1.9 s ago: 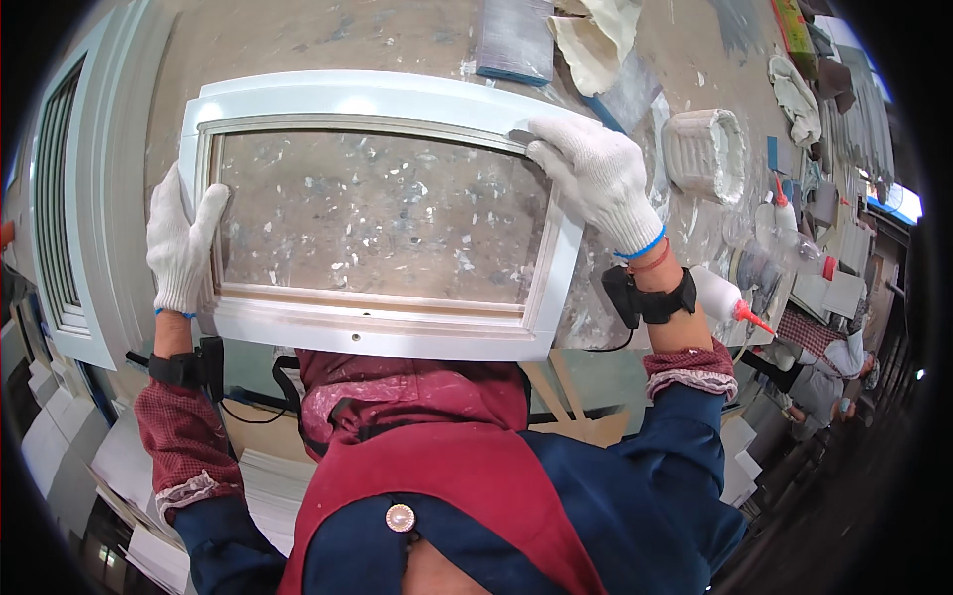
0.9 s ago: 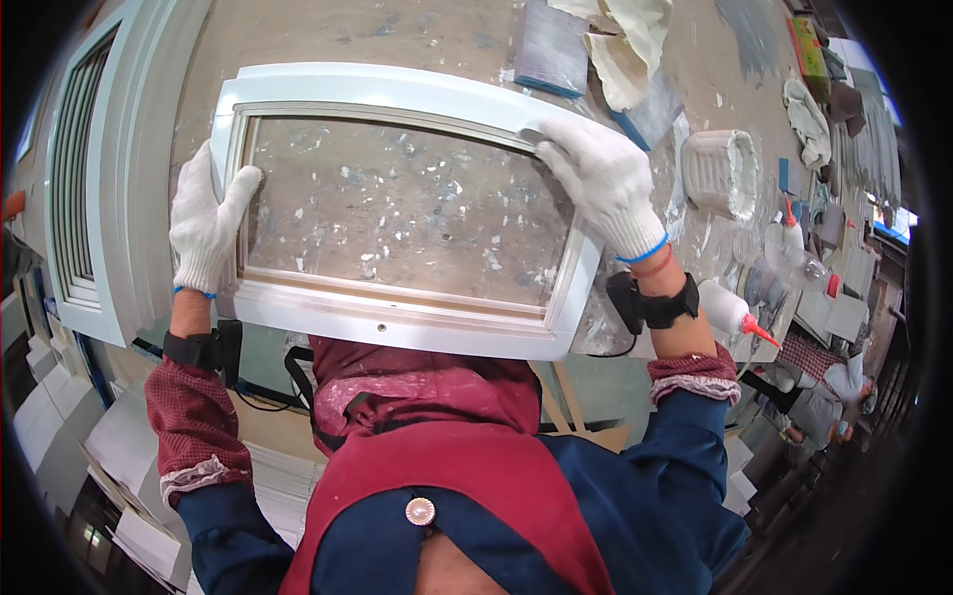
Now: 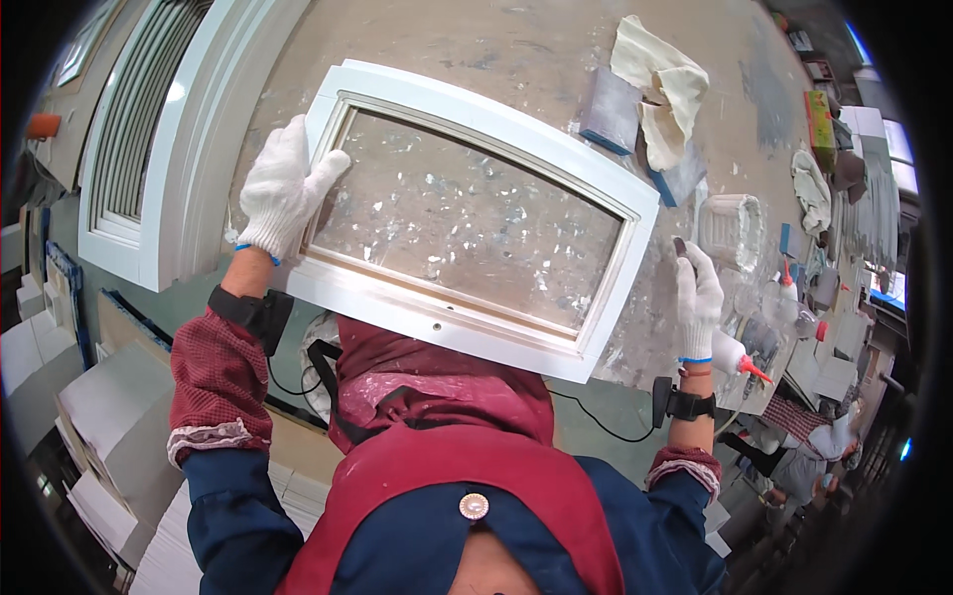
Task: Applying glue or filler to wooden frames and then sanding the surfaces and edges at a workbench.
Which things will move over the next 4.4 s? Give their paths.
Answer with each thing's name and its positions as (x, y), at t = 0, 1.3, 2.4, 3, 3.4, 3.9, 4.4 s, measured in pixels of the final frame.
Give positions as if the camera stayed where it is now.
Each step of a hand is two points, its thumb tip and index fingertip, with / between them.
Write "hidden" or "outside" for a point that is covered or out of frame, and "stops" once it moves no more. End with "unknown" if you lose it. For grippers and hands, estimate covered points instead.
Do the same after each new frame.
white wooden frame: (465, 220) (443, 215) (441, 214) (450, 217) (462, 226) (472, 232) (463, 260)
small gray sandpaper piece: (679, 245) (509, 141) (423, 104) hidden hidden hidden hidden
left hand: (343, 157)/(304, 118) (350, 155)/(311, 128) (356, 152)/(316, 129) (313, 134)/(305, 120) (277, 226)/(265, 202) (285, 263)/(274, 249) (289, 300)/(281, 294)
right hand: (684, 260)/(686, 243) (519, 153)/(519, 136) (441, 115)/(441, 98) (696, 247)/(707, 226) (627, 311)/(644, 282) (603, 311)/(639, 278) (620, 328)/(640, 297)

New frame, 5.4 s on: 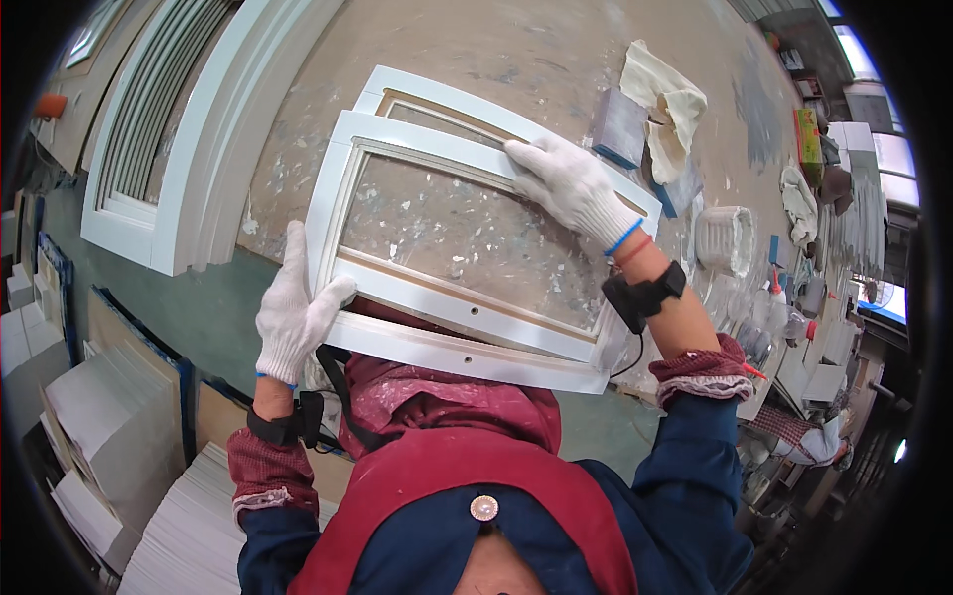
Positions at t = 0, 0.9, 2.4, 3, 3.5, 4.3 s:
white wooden frame: (476, 253) (482, 260) (468, 204) (467, 203) (468, 204) (459, 204)
left hand: (345, 284)/(290, 224) (341, 301)/(287, 244) (384, 338)/(401, 338) (399, 343)/(412, 321) (401, 346)/(415, 322) (388, 345)/(403, 318)
right hand: (520, 181)/(509, 148) (565, 398)/(566, 354) (547, 345)/(540, 357) (532, 365)/(518, 365) stops

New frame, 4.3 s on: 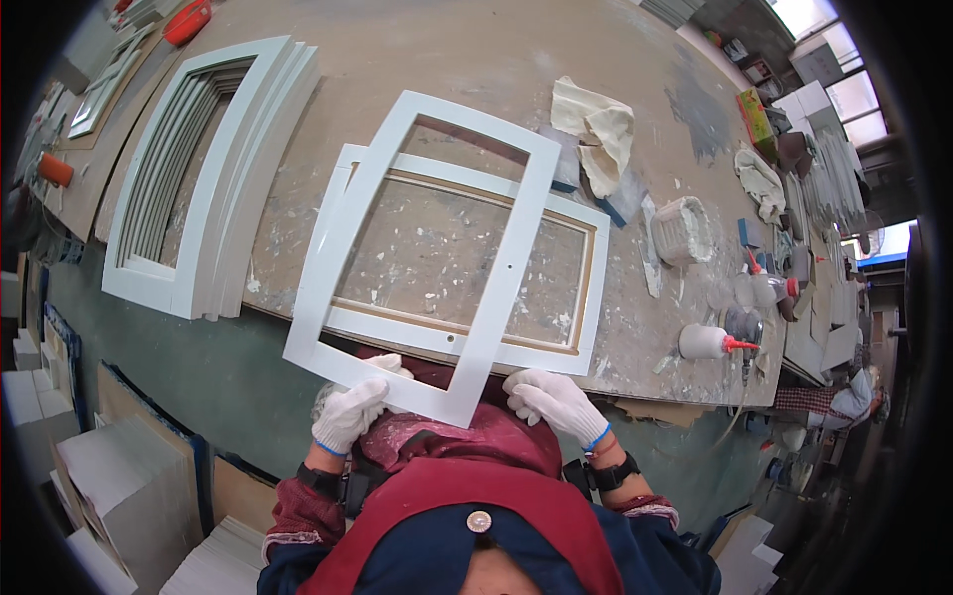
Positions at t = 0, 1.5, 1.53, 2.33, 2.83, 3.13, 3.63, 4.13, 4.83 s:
white wooden frame: (429, 254) (500, 266) (500, 266) (484, 247) (488, 235) (489, 238) (477, 237) (473, 245) (472, 246)
white glue bottle with red nozzle: (704, 342) (704, 342) (704, 342) (704, 342) (701, 342) (630, 384) (595, 424) (598, 408) (598, 402)
left hand: (379, 382)/(392, 360) (425, 247)/(428, 187) (432, 286)/(445, 221) (479, 379)/(484, 317) (483, 363)/(499, 305) (520, 407)/(523, 375) (587, 414)/(589, 404) (578, 392)/(595, 388) (576, 386)/(596, 384)
right hand: (522, 387)/(510, 389) (550, 399)/(544, 404) (549, 398)/(543, 404) (678, 367)/(683, 358) (687, 334)/(715, 341) (595, 412)/(638, 358) (577, 466)/(619, 401) (579, 445)/(645, 393) (588, 432)/(640, 382)

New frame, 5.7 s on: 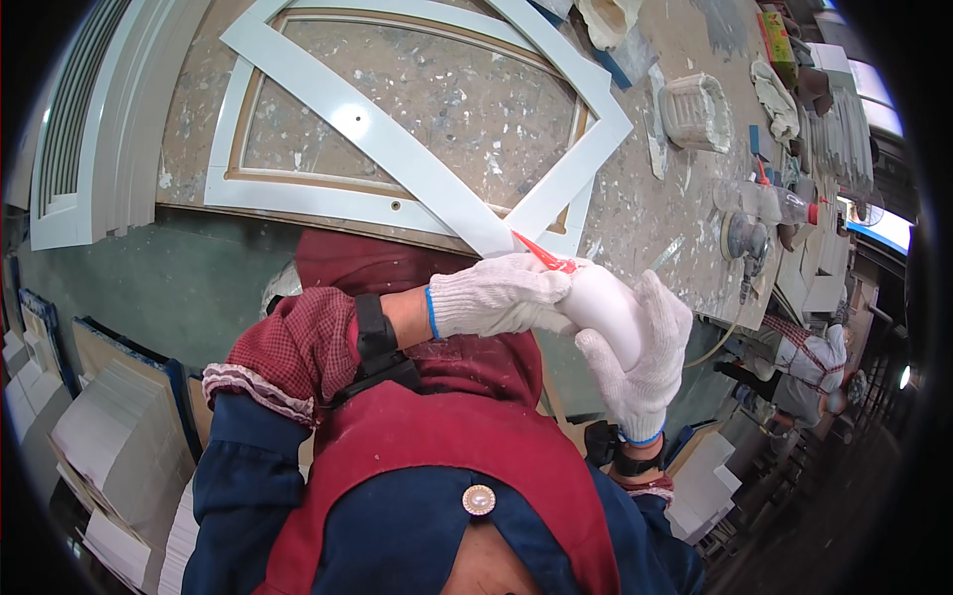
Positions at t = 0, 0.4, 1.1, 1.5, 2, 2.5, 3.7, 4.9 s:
white wooden frame: (429, 89) (430, 88) (450, 73) (449, 65) (424, 69) (411, 63) (423, 75) (418, 76)
white glue bottle with red nozzle: (602, 308) (607, 315) (639, 313) (692, 234) (704, 237) stops
cream wiping cloth: (608, 18) (608, 18) (608, 18) (608, 18) (608, 18) outside (579, 257) (561, 327)
left hand: (566, 278)/(590, 279) (573, 284)/(599, 289) (615, 327)/(620, 296) (439, 239)/(473, 168) (441, 254)/(465, 169) (449, 256)/(471, 174) (454, 240)/(465, 165) (453, 241)/(465, 165)
right hand: (583, 339)/(650, 280) (589, 344)/(651, 283) (593, 328)/(650, 275) (680, 227)/(707, 230) (657, 147)/(694, 111) outside (531, 256)/(530, 213) (575, 272)/(567, 249)

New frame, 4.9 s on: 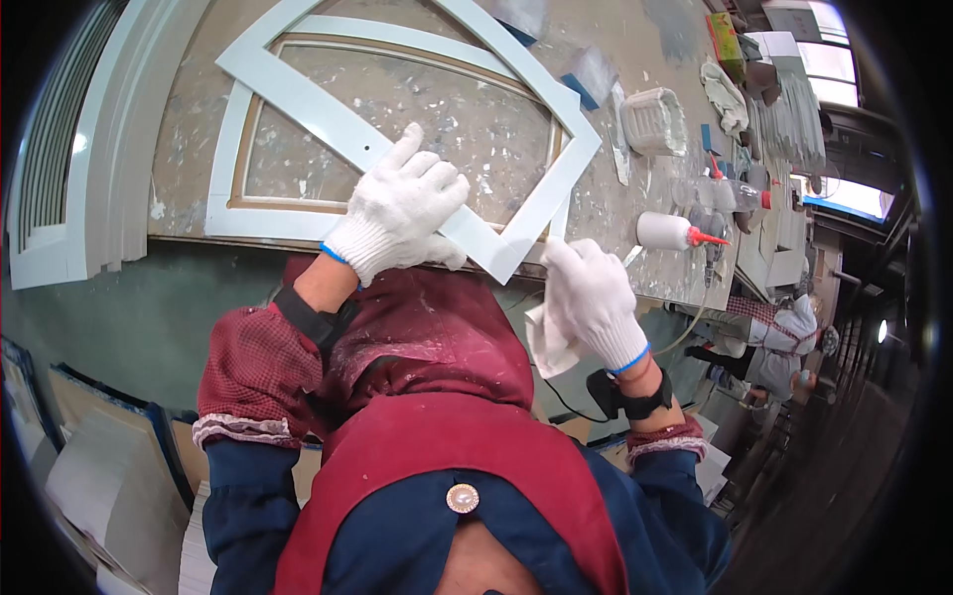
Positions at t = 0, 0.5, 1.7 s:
cream wiping cloth: (554, 327) (527, 310) (597, 244)
left hand: (451, 258)/(458, 187) (449, 258)/(458, 191) (391, 278)/(413, 200)
right hand: (562, 276)/(554, 257) (498, 261)/(504, 244) (612, 193)/(623, 179)

